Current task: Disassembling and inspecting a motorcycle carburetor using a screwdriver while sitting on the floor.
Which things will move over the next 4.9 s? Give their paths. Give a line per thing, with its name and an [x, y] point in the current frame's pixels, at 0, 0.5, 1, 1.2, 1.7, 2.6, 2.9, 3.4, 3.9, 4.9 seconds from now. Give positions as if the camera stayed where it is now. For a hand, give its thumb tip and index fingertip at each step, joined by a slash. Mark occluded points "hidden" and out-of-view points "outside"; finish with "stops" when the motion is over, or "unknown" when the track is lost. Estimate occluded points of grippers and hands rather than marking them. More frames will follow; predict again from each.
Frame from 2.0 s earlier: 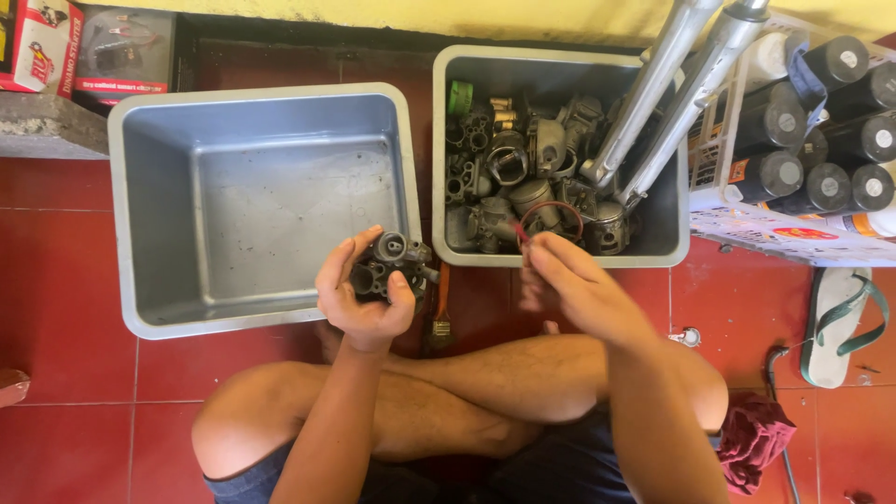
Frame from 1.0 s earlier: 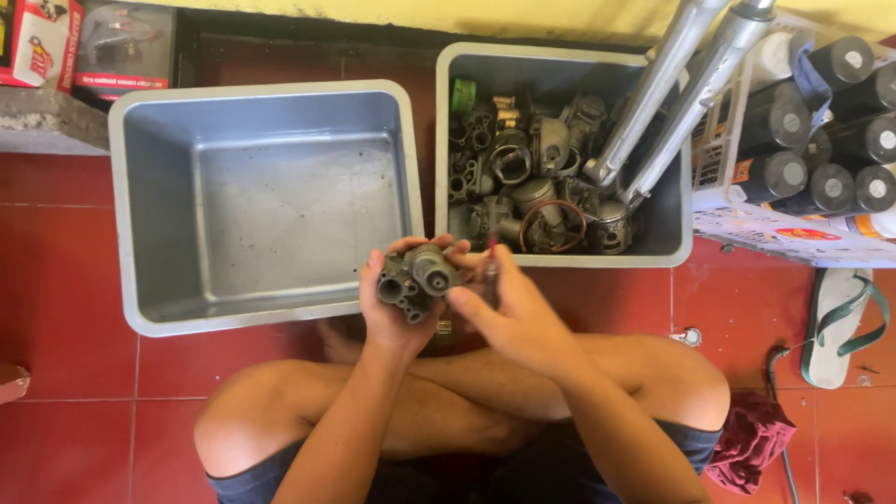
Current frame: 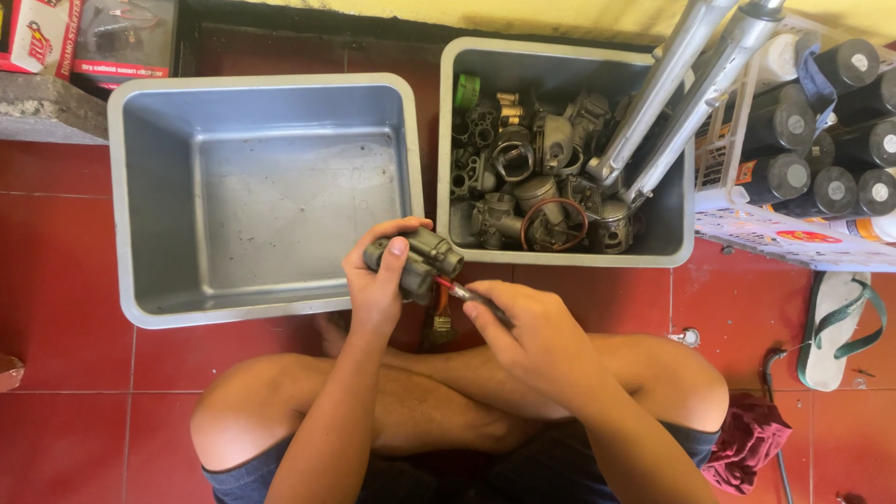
clear-handled screwdriver with red shaft: [470, 297] [473, 299] [470, 296] [472, 295] [472, 293] [489, 291] [581, 281] [515, 303] [496, 285] [507, 302]
left hand: [403, 239]/[416, 231] [386, 241]/[421, 234] [384, 237]/[422, 234] [383, 235]/[420, 234] [375, 232]/[415, 233] [345, 225]/[406, 224] [340, 220]/[402, 225] [341, 225]/[404, 227] stops
right hand: [472, 312]/[469, 295] [466, 299]/[462, 289] [467, 293]/[466, 291] [458, 308]/[464, 272] [464, 302]/[465, 284] [481, 307]/[490, 288] [584, 287]/[596, 276] [505, 308]/[524, 295] [489, 290]/[508, 278] [499, 307]/[511, 296]

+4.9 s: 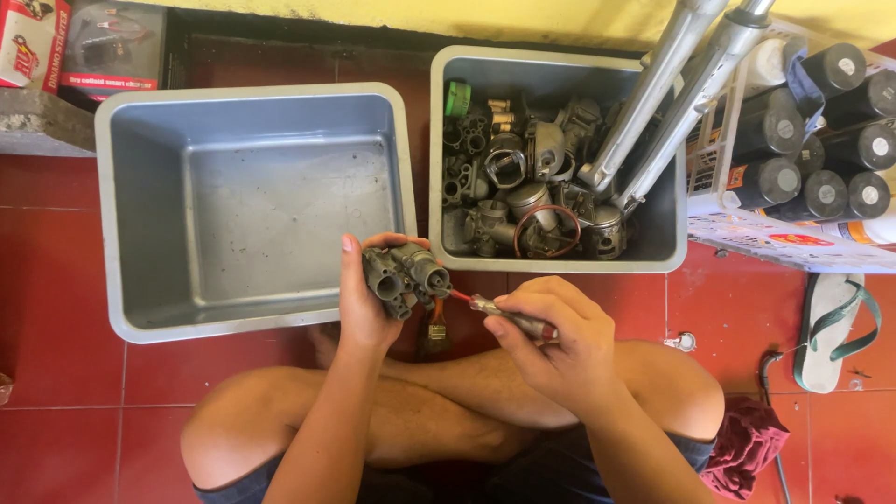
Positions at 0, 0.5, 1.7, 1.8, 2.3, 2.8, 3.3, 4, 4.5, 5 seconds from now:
clear-handled screwdriver with red shaft: [498, 311] [495, 308] [484, 299] [484, 296] [477, 296] [478, 296] [473, 293] [528, 273] [496, 326] [465, 321]
left hand: [336, 237]/[398, 238] [343, 238]/[394, 239] [376, 239]/[409, 245] [373, 239]/[408, 245] [385, 241]/[406, 242] [398, 249]/[413, 250] [395, 238]/[412, 243] [332, 231]/[393, 242] [341, 233]/[397, 242] [374, 241]/[416, 245]
right hand: [490, 316]/[502, 305] [490, 323]/[496, 304] [488, 305]/[484, 293] [492, 301]/[486, 291] [497, 296]/[485, 298] [494, 294]/[480, 305] [482, 300]/[477, 282] [537, 301]/[539, 264] [499, 347]/[504, 318] [459, 334]/[458, 310]

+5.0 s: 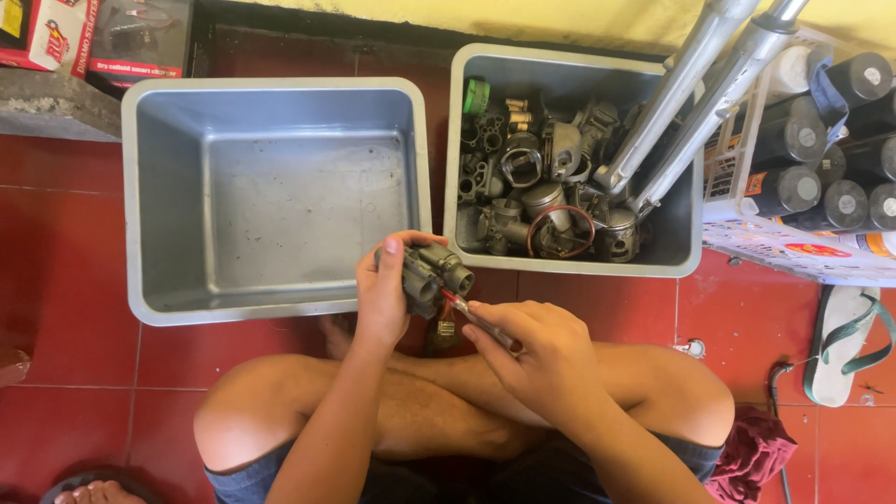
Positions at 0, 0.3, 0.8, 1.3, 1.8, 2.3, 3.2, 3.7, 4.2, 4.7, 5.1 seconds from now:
gray metal carburetor body: [430, 274] [426, 273] [427, 271] [427, 269] [425, 270] [423, 270] [422, 272] [422, 269] [409, 272] [411, 271] [426, 273]
clear-handled screwdriver with red shaft: [480, 321] [473, 300] [469, 293] [472, 293] [474, 293] [476, 292] [477, 297] [477, 297] [589, 274] [514, 317] [486, 329]
left hand: [392, 237]/[432, 243] [406, 242]/[426, 243] [411, 240]/[426, 241] [404, 236]/[429, 243] [400, 233]/[424, 242] [392, 229]/[423, 240] [386, 229]/[419, 240] [382, 225]/[416, 235] [349, 224]/[405, 234] [350, 227]/[403, 234] [375, 230]/[420, 237]
right hand: [474, 334]/[474, 309] [496, 298]/[481, 290] [485, 296]/[480, 288] [480, 299]/[484, 286] [491, 282]/[494, 309] [490, 283]/[478, 300] [463, 321]/[471, 279] [470, 314]/[479, 292] [618, 270]/[618, 262] [510, 327]/[529, 318] [473, 332]/[485, 322]

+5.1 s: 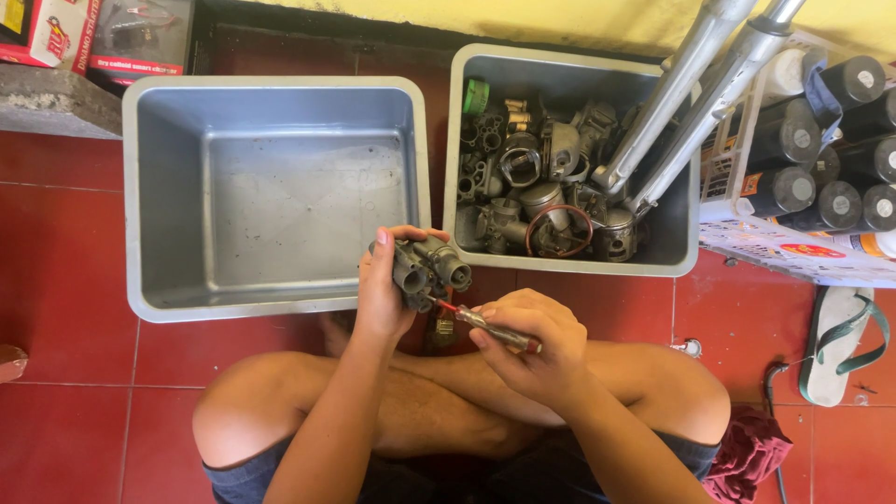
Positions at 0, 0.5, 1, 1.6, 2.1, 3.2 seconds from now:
clear-handled screwdriver with red shaft: [486, 325] [489, 324] [487, 322] [476, 308] [475, 300] [468, 301]
left hand: [376, 228]/[420, 235] [353, 225]/[407, 231] [370, 225]/[412, 233] [407, 229]/[421, 237] [407, 224]/[420, 233] [399, 225]/[418, 235]
right hand: [473, 328]/[485, 317] [482, 329]/[498, 317] [476, 323]/[493, 317] [487, 310]/[479, 312] [474, 313]/[473, 294] [482, 297]/[480, 286]

